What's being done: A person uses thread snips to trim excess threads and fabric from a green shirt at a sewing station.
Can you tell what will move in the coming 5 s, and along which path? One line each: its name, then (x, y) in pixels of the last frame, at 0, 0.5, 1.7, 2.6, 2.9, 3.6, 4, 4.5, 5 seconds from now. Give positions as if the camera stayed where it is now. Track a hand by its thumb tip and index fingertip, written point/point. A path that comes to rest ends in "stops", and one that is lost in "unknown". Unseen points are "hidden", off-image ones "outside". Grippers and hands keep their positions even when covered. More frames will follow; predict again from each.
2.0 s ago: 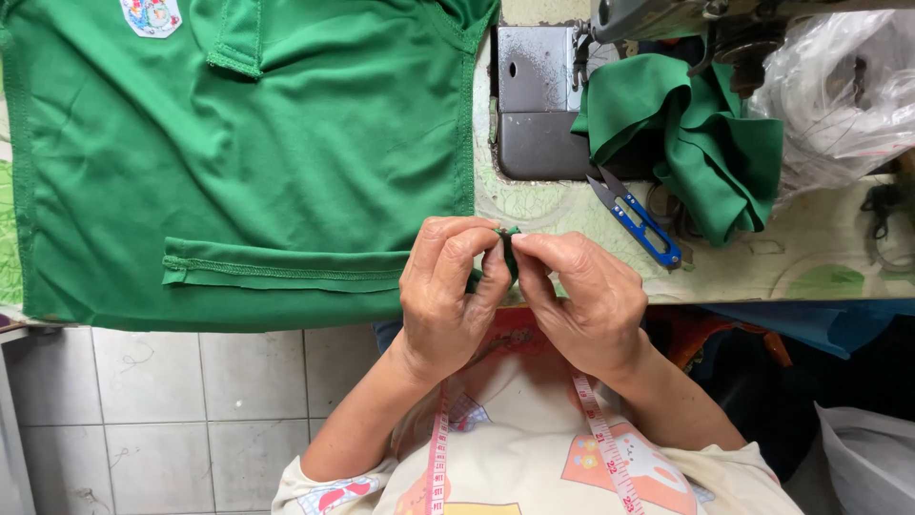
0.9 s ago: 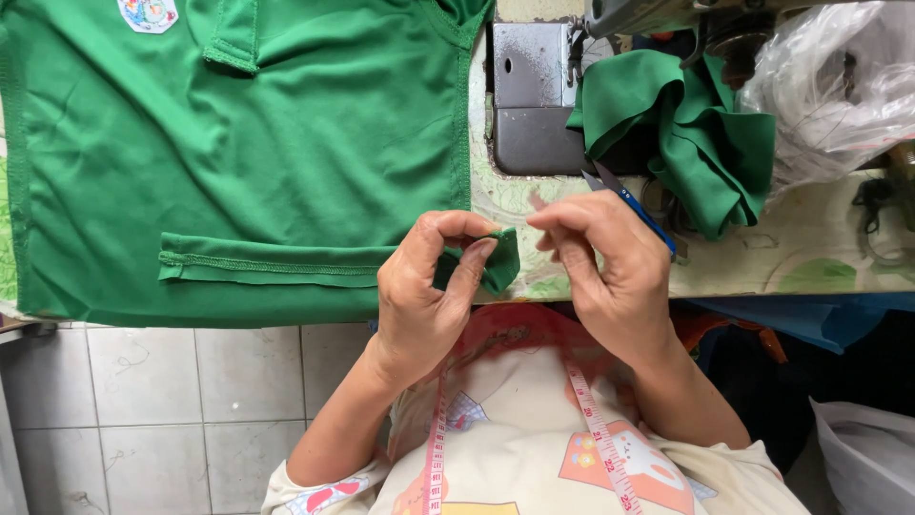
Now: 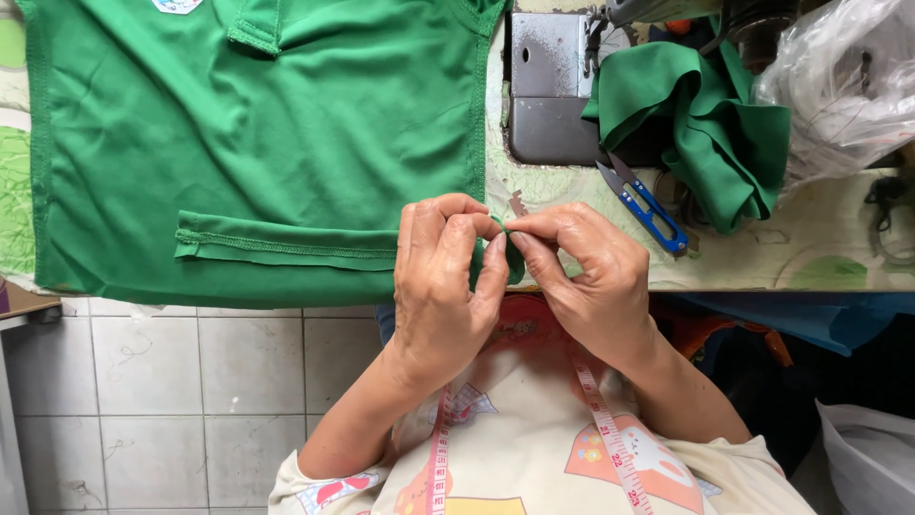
left hand: (494, 236)/(492, 238) (496, 224)/(499, 226) (503, 212)/(502, 218) (497, 215)/(498, 222) (499, 214)/(500, 221) (500, 217)/(502, 224) (499, 218)/(501, 225) (498, 220)/(500, 227) (501, 231)/(503, 235)
right hand: (518, 231)/(507, 223) (519, 220)/(514, 211) (526, 215)/(522, 211) (521, 222)/(514, 224) (525, 219)/(520, 219) (522, 214)/(516, 214) (516, 218)/(508, 220) (527, 225)/(519, 225) (529, 223)/(521, 226)

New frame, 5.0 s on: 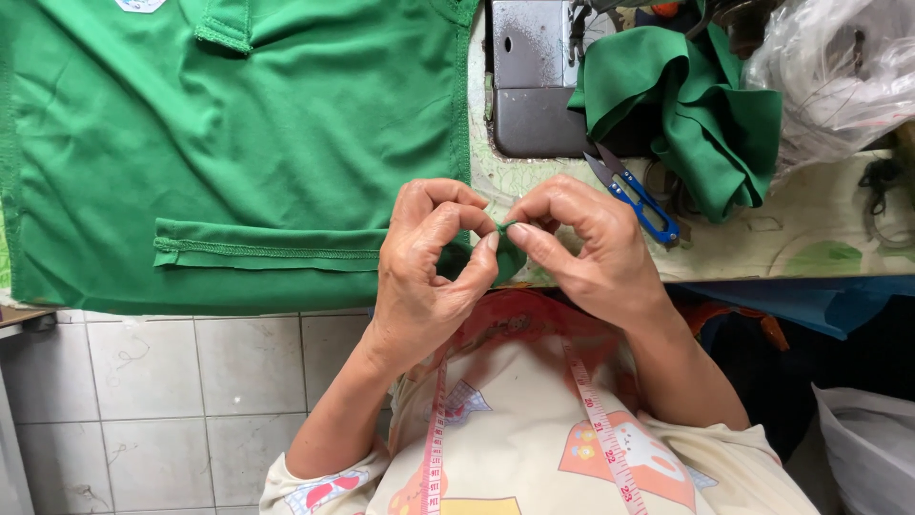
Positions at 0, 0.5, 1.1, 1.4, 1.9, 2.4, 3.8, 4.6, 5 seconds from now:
left hand: (487, 231)/(489, 236) (490, 237)/(480, 244) (488, 248)/(489, 253) (490, 248)/(491, 257) (493, 229)/(498, 237) (495, 222)/(500, 230) (494, 222)/(500, 234) (494, 233)/(501, 246) (497, 245)/(499, 250)
right hand: (516, 221)/(509, 225) (510, 238)/(507, 231) (509, 234)/(511, 236) (514, 230)/(508, 232) (567, 209)/(555, 194) (522, 227)/(526, 212) (517, 222)/(507, 230) (533, 222)/(530, 209) (523, 233)/(516, 235)

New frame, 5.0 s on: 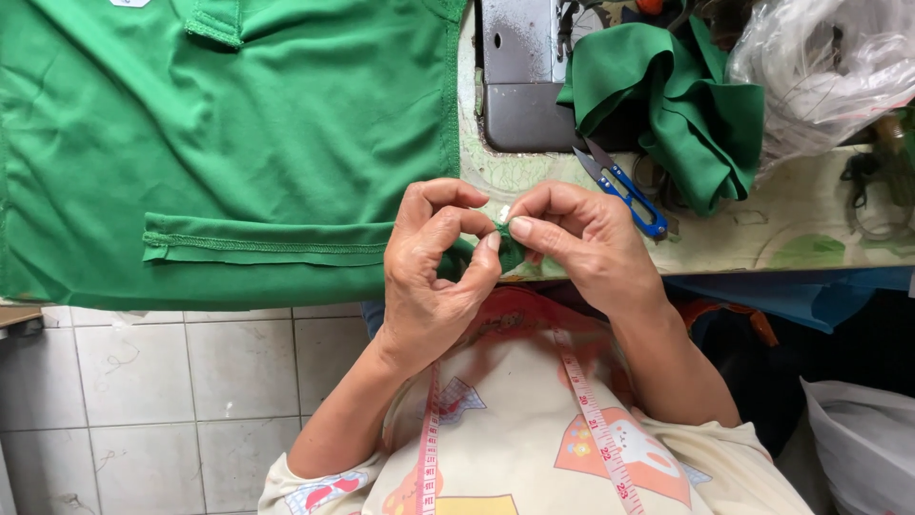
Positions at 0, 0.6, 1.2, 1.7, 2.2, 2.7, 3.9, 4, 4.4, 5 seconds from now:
left hand: (487, 234)/(489, 238) (485, 238)/(480, 245) (488, 230)/(490, 238) (489, 221)/(491, 229) (486, 222)/(488, 230) (480, 222)/(484, 232) (495, 233)/(477, 204) (495, 231)/(490, 214) (488, 226)/(492, 224) (451, 260)/(471, 274)
right hand: (513, 224)/(506, 226) (515, 231)/(508, 226) (522, 216)/(514, 201) (514, 223)/(515, 213) (508, 222)/(499, 222) (506, 219)/(495, 223) (521, 221)/(517, 228) (524, 225)/(522, 230) (514, 240)/(514, 231) (561, 204)/(538, 212)

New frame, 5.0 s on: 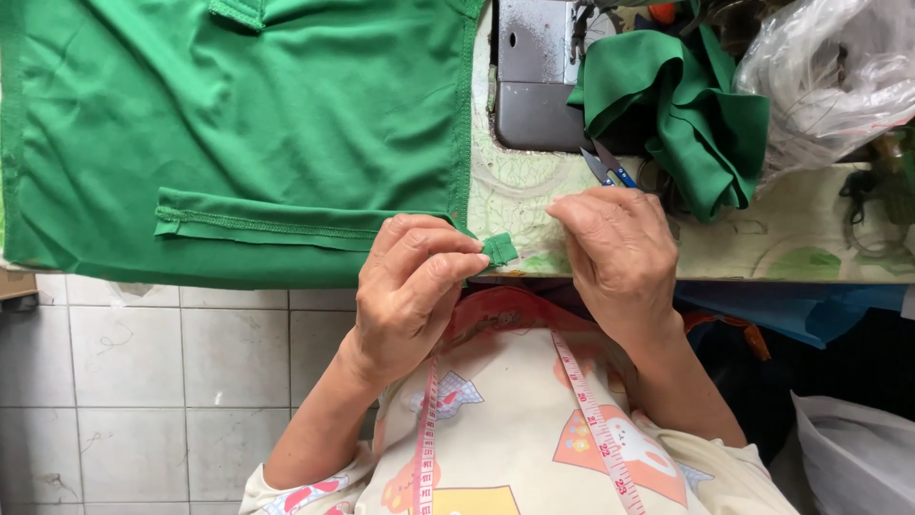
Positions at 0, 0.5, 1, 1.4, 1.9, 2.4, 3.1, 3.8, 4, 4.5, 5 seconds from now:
green hemmed fabric strip: (336, 229) (333, 231) (316, 248) (295, 265) (314, 238) (329, 249) (346, 280) (321, 276) (319, 278) (343, 253) (335, 236)
blue thread snips: (618, 177) (618, 177) (584, 203) (594, 210) (597, 209) (719, 278) (742, 339) (746, 311) (703, 309) (532, 155) (520, 117)
left hand: (463, 251)/(482, 267) (467, 271)/(484, 275) (501, 272)/(483, 278) (499, 257)/(487, 236) (459, 217)/(461, 212) (458, 223)/(470, 227) (485, 234)/(480, 212) (466, 243)/(471, 229) (471, 209)/(458, 188) (479, 177)/(466, 153) (481, 173)/(475, 150)
right hand: (572, 204)/(549, 211) (590, 192)/(587, 180) (611, 176)/(594, 156) (624, 172)/(623, 151) (622, 163)/(613, 158) (637, 209)/(620, 201) (658, 221)/(636, 221) (645, 213)/(629, 215) (560, 221)/(578, 205) (504, 173)/(507, 146) (506, 153)/(500, 148)

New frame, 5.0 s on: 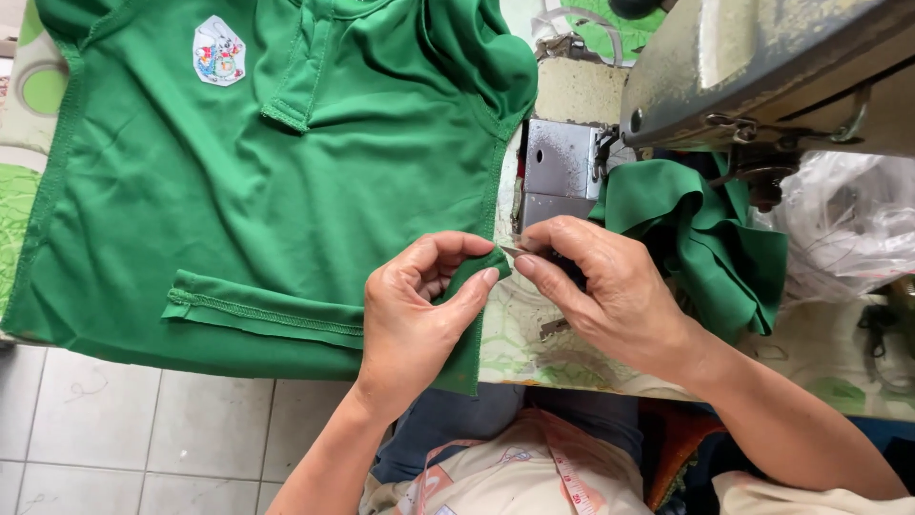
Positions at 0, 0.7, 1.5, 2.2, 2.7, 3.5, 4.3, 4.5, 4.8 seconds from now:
blue thread snips: (550, 262) (544, 261) (543, 263) (520, 262) (540, 268) (518, 257) (554, 212) (557, 214) (559, 219)
right hand: (520, 254)/(514, 248) (515, 253)/(505, 251) (516, 260)/(508, 265) (513, 266)/(503, 259) (520, 258)/(517, 260) (517, 260)/(512, 257) (567, 214)/(555, 187) (565, 226)/(558, 190) (563, 236)/(559, 199)

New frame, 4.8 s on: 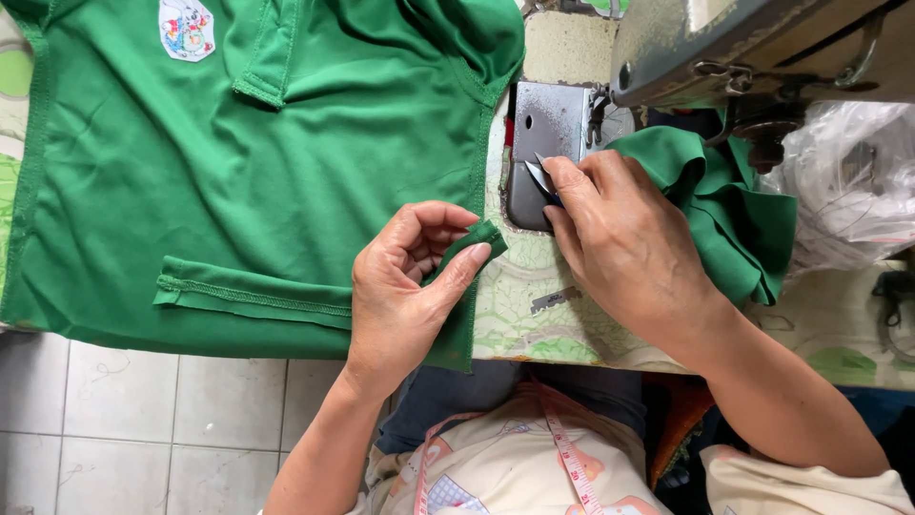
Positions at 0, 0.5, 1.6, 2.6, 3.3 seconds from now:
green hemmed fabric strip: (335, 308) (335, 304) (337, 305) (334, 316) (229, 276)
blue thread snips: (552, 189) (560, 192) (577, 185) stops
left hand: (486, 250)/(469, 225) (480, 246)/(474, 226) (490, 261)/(487, 243) (301, 329)/(302, 314) outside/(43, 237)
right hand: (556, 206)/(550, 166) (559, 213)/(560, 166) (513, 255)/(499, 232) (492, 299)/(477, 281) (479, 301)/(474, 274)

